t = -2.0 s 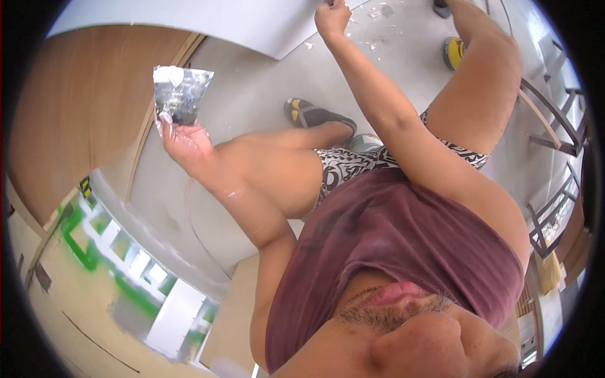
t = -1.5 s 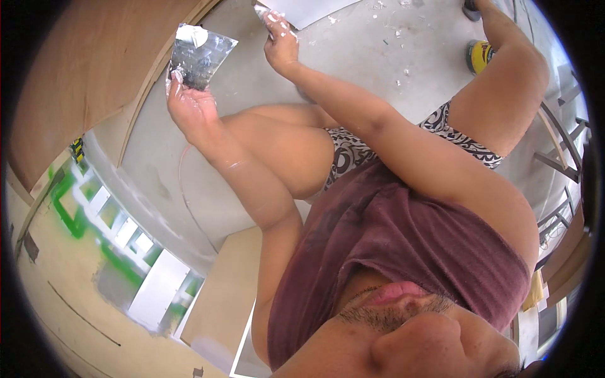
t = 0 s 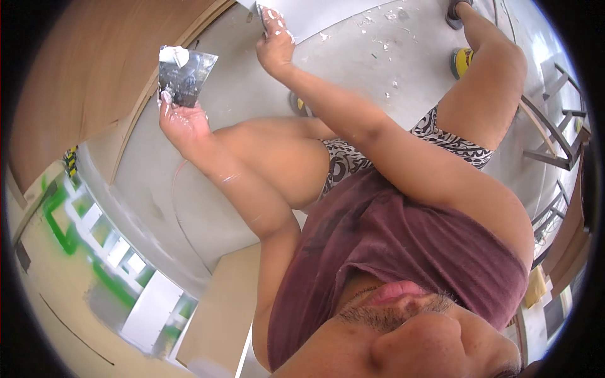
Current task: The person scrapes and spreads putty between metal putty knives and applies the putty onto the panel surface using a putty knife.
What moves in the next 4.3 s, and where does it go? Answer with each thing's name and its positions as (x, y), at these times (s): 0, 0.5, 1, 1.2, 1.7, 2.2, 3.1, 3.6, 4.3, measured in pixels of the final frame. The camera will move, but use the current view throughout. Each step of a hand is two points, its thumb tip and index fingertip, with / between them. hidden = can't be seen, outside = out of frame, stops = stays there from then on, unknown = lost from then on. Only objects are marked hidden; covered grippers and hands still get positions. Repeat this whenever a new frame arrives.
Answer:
wide metal putty knife: (184, 76) (180, 79) (177, 79) (176, 80) (177, 82) (172, 83) (173, 81) (169, 85) (176, 82)
smaller metal putty knife: (260, 13) (404, 5) (332, 7) (305, 11) (249, 28) (396, 19) (263, 24) (280, 3) outside
right hand: (268, 32)/(265, 11) outside outside outside (261, 46)/(251, 24) (398, 14)/(401, 12) (279, 38)/(274, 15) (472, 5)/(494, 12) outside

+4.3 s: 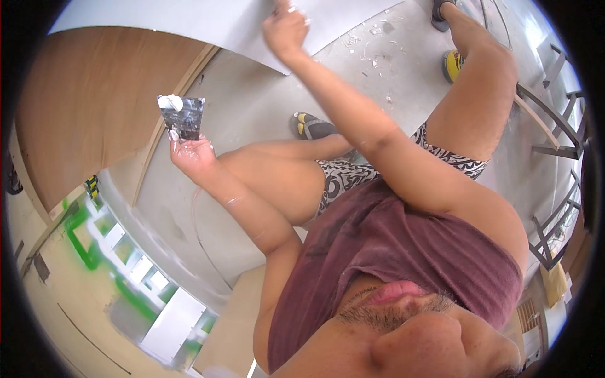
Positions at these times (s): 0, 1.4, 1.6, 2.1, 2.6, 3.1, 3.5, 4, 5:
wide metal putty knife: (182, 116) (218, 70) (215, 75) (231, 72) (224, 96) (217, 89) (206, 104) (204, 106) (199, 108)
smaller metal putty knife: (282, 6) (249, 30) (241, 52) (265, 49) (382, 31) (370, 26) (318, 29) (245, 80) (369, 27)
left hand: (169, 133)/(172, 125) (197, 89)/(197, 78) (198, 91)/(197, 80) (212, 87)/(212, 73) (197, 104)/(198, 96) (191, 100)/(193, 94) (183, 116)/(184, 112) (181, 120)/(184, 113) (177, 122)/(181, 115)
right hand: (277, 16)/outside (246, 23)/(245, 18) (236, 55)/(231, 42) (257, 49)/(255, 41) (379, 29)/(382, 25) (366, 19)/(368, 12) (314, 38)/(320, 23) (257, 91)/(246, 76) (372, 17)/(374, 7)

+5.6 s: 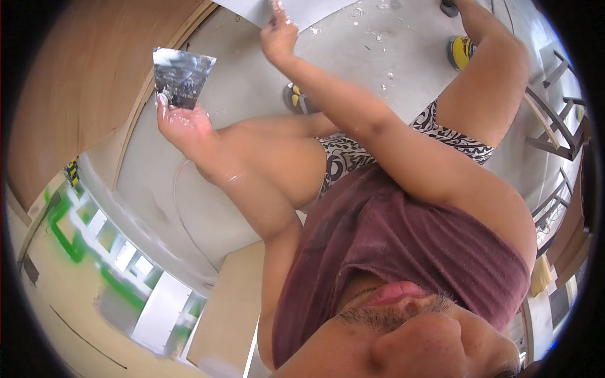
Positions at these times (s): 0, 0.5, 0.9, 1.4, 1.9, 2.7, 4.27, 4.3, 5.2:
wide metal putty knife: (181, 77) (179, 82) (176, 83) (176, 85) (185, 82) (178, 61) (173, 76) (173, 75) (235, 37)
smaller metal putty knife: (275, 9) (381, 6) (397, 2) outside (231, 24) (297, 23) (220, 22) (218, 26) (275, 12)
left hand: (155, 97)/(161, 86) (157, 99)/(163, 90) (154, 95)/(159, 85) (154, 102)/(159, 91) (166, 101)/(169, 90) (161, 83)/(163, 74) (157, 97)/(159, 88) (157, 97)/(159, 88) (210, 52)/(207, 38)
right hand: (272, 20)/(274, 2) (378, 6)/(388, 1) outside outside (242, 29)/(236, 10) (302, 20)/(293, 14) (239, 40)/(228, 26) (238, 38)/(228, 23) outside

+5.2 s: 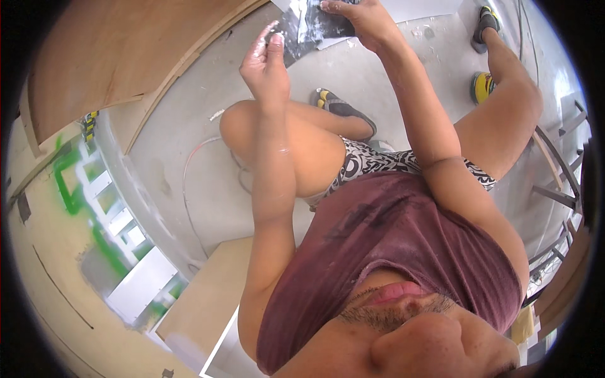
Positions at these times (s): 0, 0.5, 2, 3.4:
wide metal putty knife: (297, 30) (253, 46) stops
smaller metal putty knife: (332, 19) (360, 59) (357, 48) (345, 49)
left hand: (274, 36)/(273, 25) (226, 53)/(228, 46) (227, 45)/(226, 41) (225, 48)/(226, 42)
right hand: (324, 5)/outside (364, 54)/(364, 51) (359, 44)/(363, 40) (346, 43)/(351, 41)

